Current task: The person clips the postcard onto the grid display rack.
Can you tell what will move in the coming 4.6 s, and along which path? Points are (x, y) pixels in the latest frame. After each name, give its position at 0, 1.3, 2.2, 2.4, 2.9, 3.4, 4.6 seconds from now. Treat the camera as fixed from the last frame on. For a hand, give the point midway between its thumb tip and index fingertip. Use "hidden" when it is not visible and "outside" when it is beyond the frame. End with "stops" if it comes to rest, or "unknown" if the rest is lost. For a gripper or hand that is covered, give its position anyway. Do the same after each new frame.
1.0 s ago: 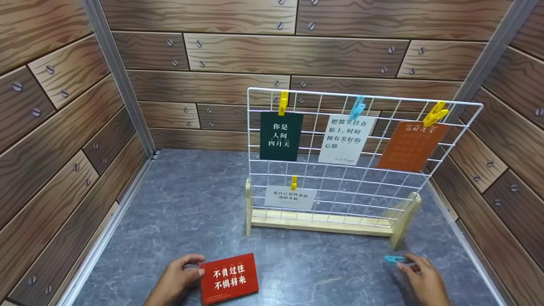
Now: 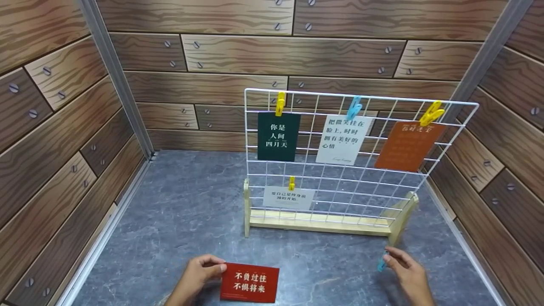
red postcard with white Chinese text: (250, 283) (307, 259) (341, 224) (348, 218) (355, 207) (352, 205) (350, 204)
light blue clothespin: (382, 264) (371, 247) (377, 222) (378, 219) (379, 214) (373, 204) (363, 193)
left hand: (237, 265) (293, 242) (326, 215) (332, 210) (341, 201) (342, 197) (337, 196)
right hand: (389, 249) (380, 241) (386, 220) (387, 217) (389, 212) (385, 203) (372, 191)

